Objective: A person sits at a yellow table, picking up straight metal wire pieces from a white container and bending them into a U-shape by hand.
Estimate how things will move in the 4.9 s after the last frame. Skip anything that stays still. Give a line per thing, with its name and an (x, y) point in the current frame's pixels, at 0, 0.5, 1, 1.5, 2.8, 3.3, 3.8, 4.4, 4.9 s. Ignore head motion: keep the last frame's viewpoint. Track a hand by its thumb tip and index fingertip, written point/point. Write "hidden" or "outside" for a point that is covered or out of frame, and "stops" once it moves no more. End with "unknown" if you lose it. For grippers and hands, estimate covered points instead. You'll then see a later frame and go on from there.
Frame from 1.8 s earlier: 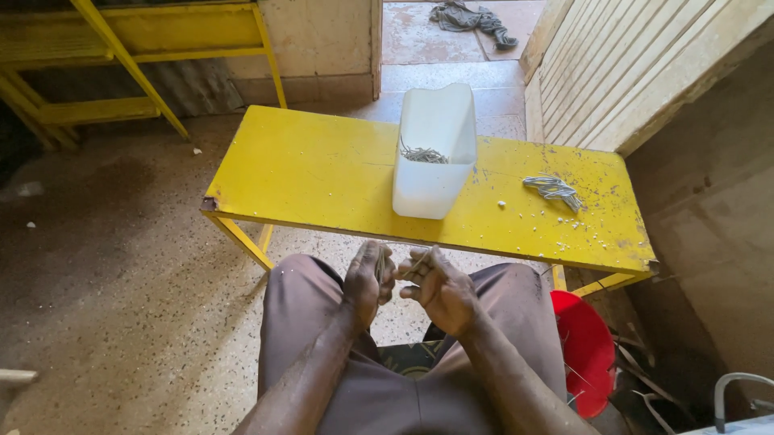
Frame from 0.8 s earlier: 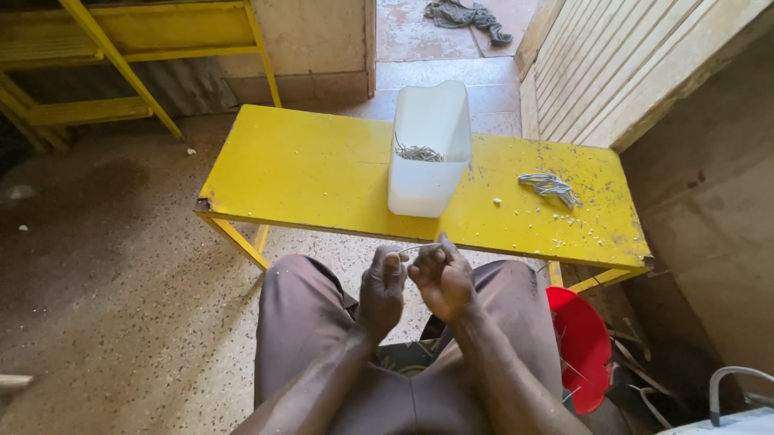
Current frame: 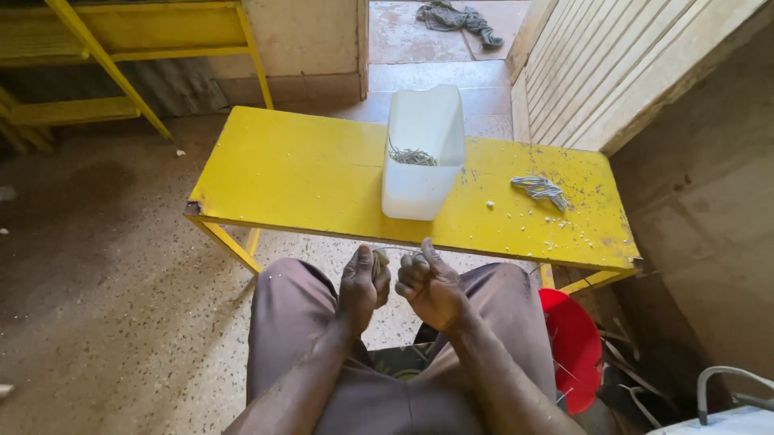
bundle of bent metal wire: (377, 265) (387, 260) (388, 279) (382, 275) (400, 263) (368, 257) (378, 279) (380, 291) (372, 278)
left hand: (360, 248)/(388, 260) (375, 251)/(397, 266) (390, 270)/(391, 288) (377, 264)/(391, 278) (388, 261)/(392, 257) (383, 254)/(393, 269) (383, 272)/(392, 258) (392, 277)/(386, 296) (362, 246)/(371, 291)
right hand: (430, 239)/(429, 272) (439, 240)/(439, 276) (420, 274)/(427, 302) (414, 267)/(425, 304) (417, 262)/(409, 267) (405, 258)/(399, 282) (442, 245)/(429, 266) (413, 281)/(425, 304) (426, 244)/(434, 285)

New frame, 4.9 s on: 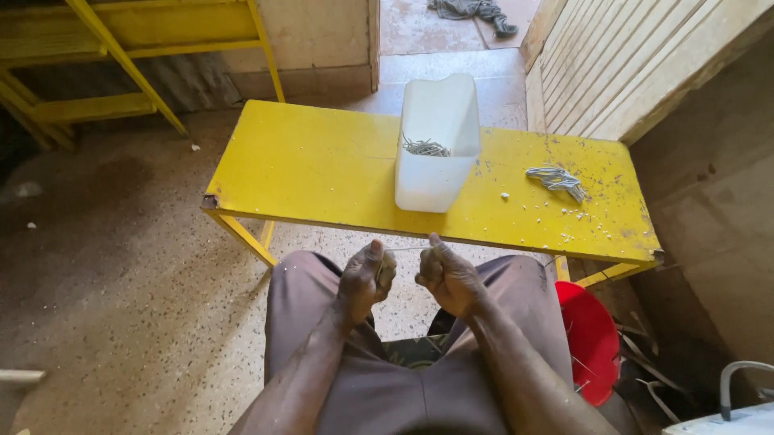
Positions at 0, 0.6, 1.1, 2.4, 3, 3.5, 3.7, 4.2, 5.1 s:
bundle of bent metal wire: (383, 268) (381, 270) (381, 267) (392, 251) (387, 250) (375, 260) (387, 267) (388, 288) (401, 282)
left hand: (373, 237)/(382, 281) (370, 241)/(380, 270) (371, 244)/(386, 276) (385, 246)/(384, 235) (369, 233)/(393, 240) (391, 246)/(387, 256) (397, 251)/(398, 260) (402, 259)/(395, 289) (408, 280)/(397, 299)
right hand: (437, 234)/(445, 275) (430, 239)/(436, 266) (433, 246)/(436, 277) (417, 254)/(410, 257) (419, 241)/(401, 274) (405, 255)/(419, 292) (414, 259)/(428, 290) (407, 270)/(432, 290) (405, 283)/(421, 308)

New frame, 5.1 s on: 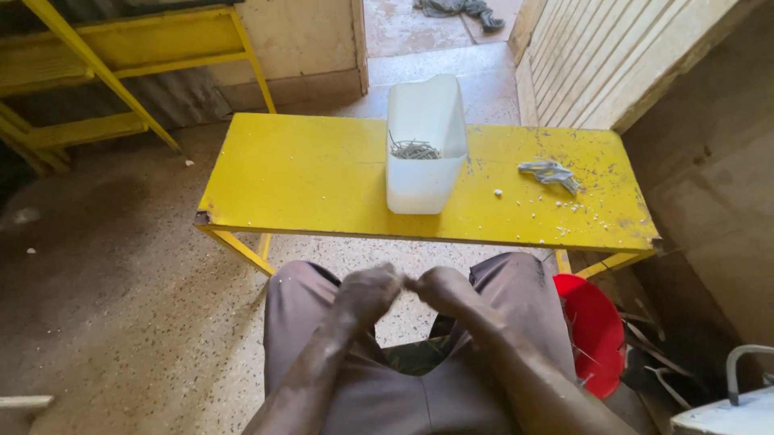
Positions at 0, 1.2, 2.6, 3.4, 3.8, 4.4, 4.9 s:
bundle of bent metal wire: (400, 283) (377, 263) (387, 263) (372, 253) (361, 271) (377, 254) (385, 251)
left hand: (406, 281)/(396, 301) (376, 232)/(381, 257) (388, 243)/(382, 259) (344, 230)/(363, 245) (358, 252)/(371, 250) (392, 265)/(391, 248) (401, 264)/(393, 269)
right hand: (405, 283)/(423, 307) (397, 257)/(396, 268) (399, 269)/(411, 288) (402, 253)/(399, 276) (409, 275)/(420, 289) (415, 198)/(420, 207) (412, 265)/(407, 258)

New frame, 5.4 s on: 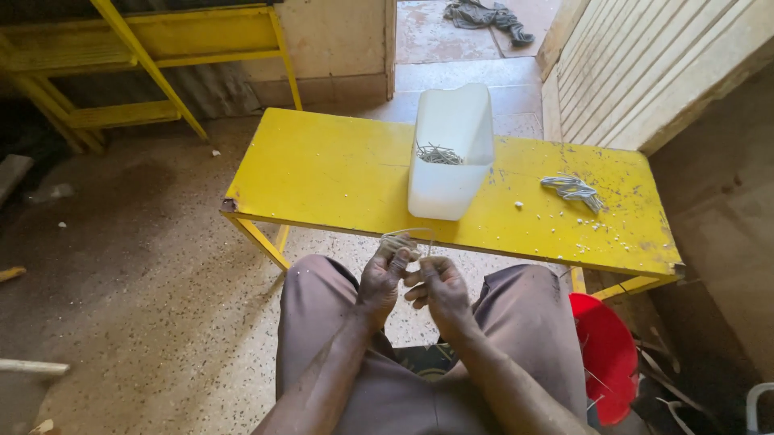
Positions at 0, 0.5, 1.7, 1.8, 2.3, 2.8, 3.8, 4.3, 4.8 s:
bundle of bent metal wire: (400, 244) (403, 289) (415, 270) (414, 272) (407, 276) (404, 264) (415, 271) (423, 302) (420, 280)
left hand: (408, 246)/(411, 244) (413, 284)/(421, 287) (398, 246)/(412, 288) (399, 246)/(411, 287) (389, 239)/(397, 283) (389, 242)/(401, 272) (419, 270)/(416, 266) (421, 312)/(425, 301) (426, 292)/(422, 291)
right hand: (424, 261)/(421, 264) (455, 251)/(451, 255) (467, 232)/(463, 274) (467, 231)/(462, 273) (459, 232)/(457, 275) (448, 240)/(450, 279) (432, 259)/(427, 277) (430, 291)/(439, 309) (432, 274)/(437, 292)

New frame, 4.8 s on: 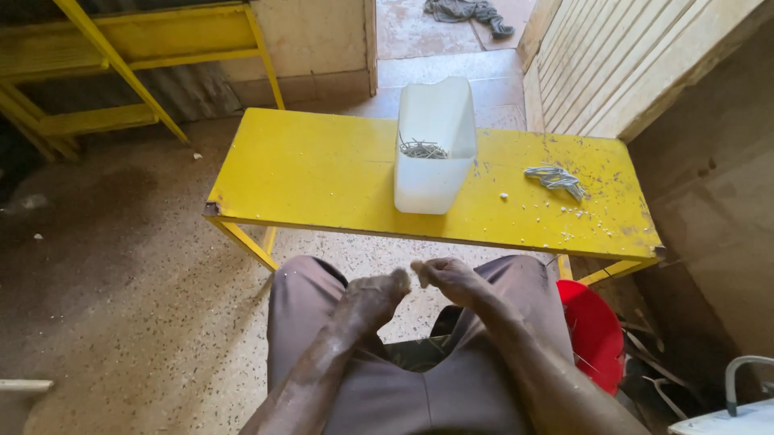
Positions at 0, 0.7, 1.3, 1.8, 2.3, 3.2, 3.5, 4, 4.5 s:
bundle of bent metal wire: (406, 279) (408, 308) hidden hidden hidden (392, 281) (396, 269) (399, 261) (400, 275)
left hand: (413, 290)/(410, 289) (407, 309)/(401, 317) (404, 318)/(403, 319) (404, 324)/(400, 320) (405, 327)/(397, 332) (410, 281)/(404, 272) (396, 257)/(400, 261) (400, 267)/(407, 261) (399, 279)/(405, 275)
right hand: (418, 272)/(424, 289) (407, 299)/(421, 308) (416, 306)/(430, 313) (401, 303)/(425, 313) (427, 315)/(432, 314) (409, 272)/(407, 272) (407, 271)/(403, 272) (396, 285)/(404, 290) (420, 279)/(412, 274)

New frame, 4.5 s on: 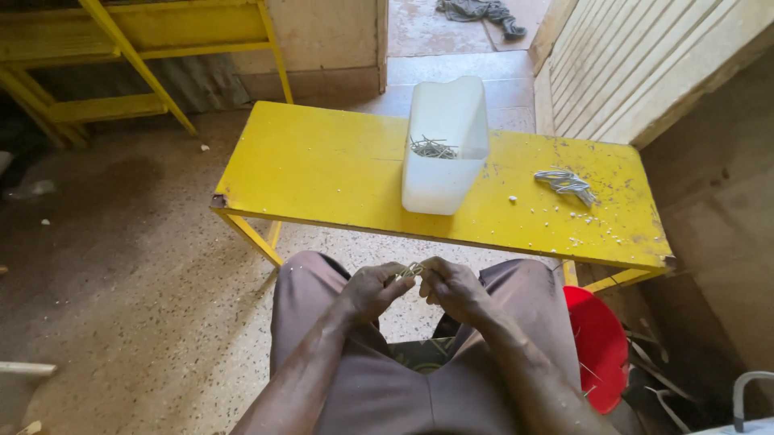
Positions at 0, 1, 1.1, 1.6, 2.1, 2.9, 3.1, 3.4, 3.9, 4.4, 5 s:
bundle of bent metal wire: (408, 272) (401, 289) (402, 291) (410, 262) (408, 263) (392, 267) (395, 261) (397, 265) (401, 275) (403, 263) (404, 259)
left hand: (407, 276)/(412, 272) (407, 268)/(411, 291) (407, 277)/(407, 300) (401, 249)/(419, 243) (418, 267)/(416, 260) (376, 246)/(395, 277) (377, 243)/(387, 279) (387, 243)/(389, 280) (411, 258)/(397, 281) (389, 245)/(395, 279) (389, 243)/(392, 281)
right hand: (427, 276)/(419, 271) (424, 268)/(421, 268) (420, 274)/(416, 274) (454, 239)/(447, 245) (443, 247)/(431, 253) (432, 262)/(426, 292) (438, 251)/(423, 288) (437, 248)/(434, 290) (418, 267)/(438, 294) (438, 245)/(434, 258) (438, 247)/(436, 271)

